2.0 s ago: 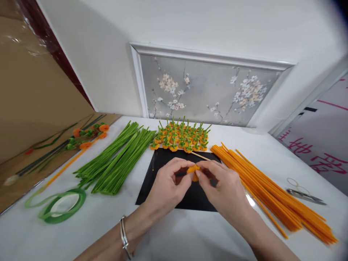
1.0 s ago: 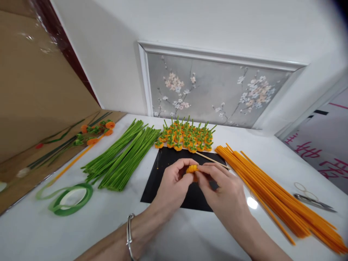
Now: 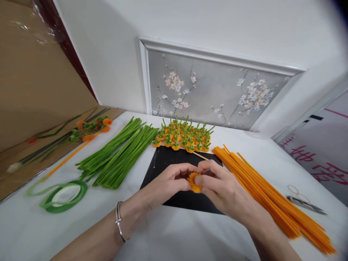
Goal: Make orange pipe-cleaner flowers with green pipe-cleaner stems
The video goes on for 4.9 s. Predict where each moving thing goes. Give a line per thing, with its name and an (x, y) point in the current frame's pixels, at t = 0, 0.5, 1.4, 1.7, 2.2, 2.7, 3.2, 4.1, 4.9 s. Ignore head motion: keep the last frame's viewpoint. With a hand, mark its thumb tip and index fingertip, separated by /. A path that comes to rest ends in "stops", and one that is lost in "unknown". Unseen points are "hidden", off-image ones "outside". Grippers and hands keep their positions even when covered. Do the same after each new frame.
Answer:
orange pipe-cleaner flower with green stem: (195, 182) (196, 180) (196, 172) (196, 171) (193, 172) (192, 168) (189, 170) (194, 172) (194, 168)
left hand: (191, 190)/(207, 180) (192, 185)/(205, 177) (192, 176)/(201, 172) (194, 176)/(200, 169) (191, 176)/(197, 171) (194, 166)/(195, 160) (196, 177)/(196, 168) (197, 183)/(200, 164) (191, 177)/(192, 154)
right hand: (203, 182)/(193, 187) (205, 180)/(200, 193) (200, 177)/(198, 173) (203, 175)/(198, 168) (199, 176)/(195, 170) (199, 172)/(193, 164) (202, 171)/(193, 174) (197, 174)/(194, 183) (195, 173)/(192, 161)

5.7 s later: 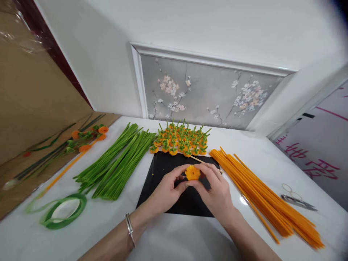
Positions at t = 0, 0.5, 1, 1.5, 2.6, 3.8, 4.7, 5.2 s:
orange pipe-cleaner flower with green stem: (192, 173) (181, 165) (189, 171) (188, 175) (186, 173) (188, 177) (182, 174) (179, 162)
left hand: (191, 182)/(194, 166) (184, 171)/(185, 177) (196, 181)/(197, 182) (186, 178)/(191, 174) (188, 173)/(188, 165) (189, 184)/(191, 169) (183, 178)/(182, 176) (175, 171)/(174, 165)
right hand: (192, 178)/(194, 168) (197, 175)/(195, 166) (198, 174)/(194, 172) (196, 175)/(191, 175) (191, 180)/(188, 166) (188, 179)/(186, 180) (184, 179)/(184, 190) (187, 159)/(187, 162)

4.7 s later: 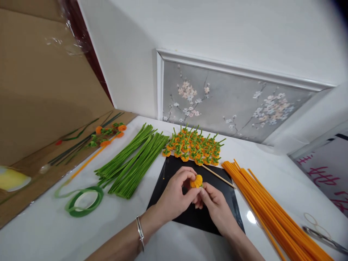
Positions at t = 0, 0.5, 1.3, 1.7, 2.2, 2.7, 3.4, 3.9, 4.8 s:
orange pipe-cleaner flower with green stem: (196, 182) (192, 168) (169, 150) (158, 154) (181, 155) (176, 153) (175, 167) (175, 167) (181, 163)
left hand: (197, 187)/(196, 184) (187, 177)/(187, 170) (188, 177)/(187, 175) (187, 177)/(186, 177) (187, 179)/(184, 183) (186, 180)/(187, 182) (177, 167)/(179, 164) (177, 167)/(179, 165) (170, 159)/(175, 160)
right hand: (198, 188)/(196, 199) (200, 166)/(199, 169) (172, 154)/(172, 150) (166, 150)/(163, 153) (175, 163)/(180, 159) (173, 161)/(178, 156) (177, 167)/(179, 167) (177, 166)/(179, 170) (180, 168)/(183, 166)

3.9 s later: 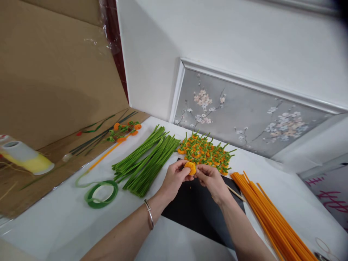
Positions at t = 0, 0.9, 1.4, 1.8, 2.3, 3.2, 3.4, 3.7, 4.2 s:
orange pipe-cleaner flower with green stem: (190, 169) (197, 166) (191, 166) (192, 165) (192, 165) (189, 163) (194, 162) (193, 165) (194, 168)
left hand: (193, 169)/(194, 168) (187, 161)/(190, 162) (192, 164)/(191, 161) (191, 169)/(193, 163) (190, 167)/(194, 161) (190, 167)/(191, 155) (194, 172)/(191, 152) (193, 171)/(195, 158) (195, 173)/(198, 161)
right hand: (193, 169)/(193, 172) (196, 171)/(197, 169) (194, 166)/(194, 167) (195, 168)/(194, 161) (196, 167)/(193, 162) (195, 167)/(189, 160) (199, 165)/(197, 159) (203, 170)/(199, 159) (201, 169)/(196, 164)

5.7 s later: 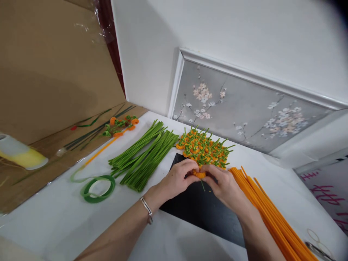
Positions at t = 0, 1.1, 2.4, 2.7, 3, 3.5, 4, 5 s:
orange pipe-cleaner flower with green stem: (199, 175) (204, 181) (187, 165) (174, 160) (175, 157) (175, 157) (183, 153) (183, 153)
left hand: (200, 177)/(201, 175) (207, 190)/(202, 181) (194, 172)/(192, 156) (206, 195)/(209, 184) (212, 202)/(214, 196) (211, 203)/(215, 199) (208, 195)/(212, 192) (216, 193)/(216, 196)
right hand: (206, 175)/(199, 175) (206, 183)/(205, 182) (197, 169)/(197, 168) (184, 161)/(181, 162) (183, 157)/(181, 157) (183, 157)/(181, 155) (241, 220)/(238, 214) (248, 216)/(239, 217)

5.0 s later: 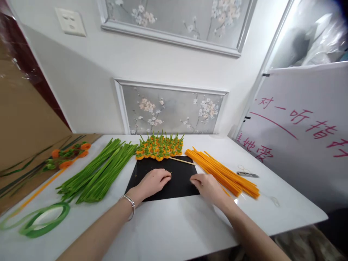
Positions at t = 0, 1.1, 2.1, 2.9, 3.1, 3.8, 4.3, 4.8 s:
orange pipe cleaner: hidden (220, 155) (218, 157) (231, 164) (228, 165) (183, 197) (180, 173) (166, 167)
orange pipe cleaner: hidden hidden (207, 177) hidden hidden (170, 182) (141, 222) (142, 225)
left hand: (171, 176)/(173, 179) (173, 180)/(177, 183) (171, 176)/(174, 179) (176, 182)/(179, 187) (176, 182)/(178, 187) (154, 163)/(160, 162) (162, 168)/(162, 164) (165, 169)/(167, 176)
right hand: (195, 179)/(191, 185) (220, 158)/(218, 159) (214, 156)/(211, 156) (213, 161)/(217, 163) (210, 163)/(214, 162) (166, 173)/(167, 187) (181, 176)/(181, 173) (168, 170)/(164, 165)

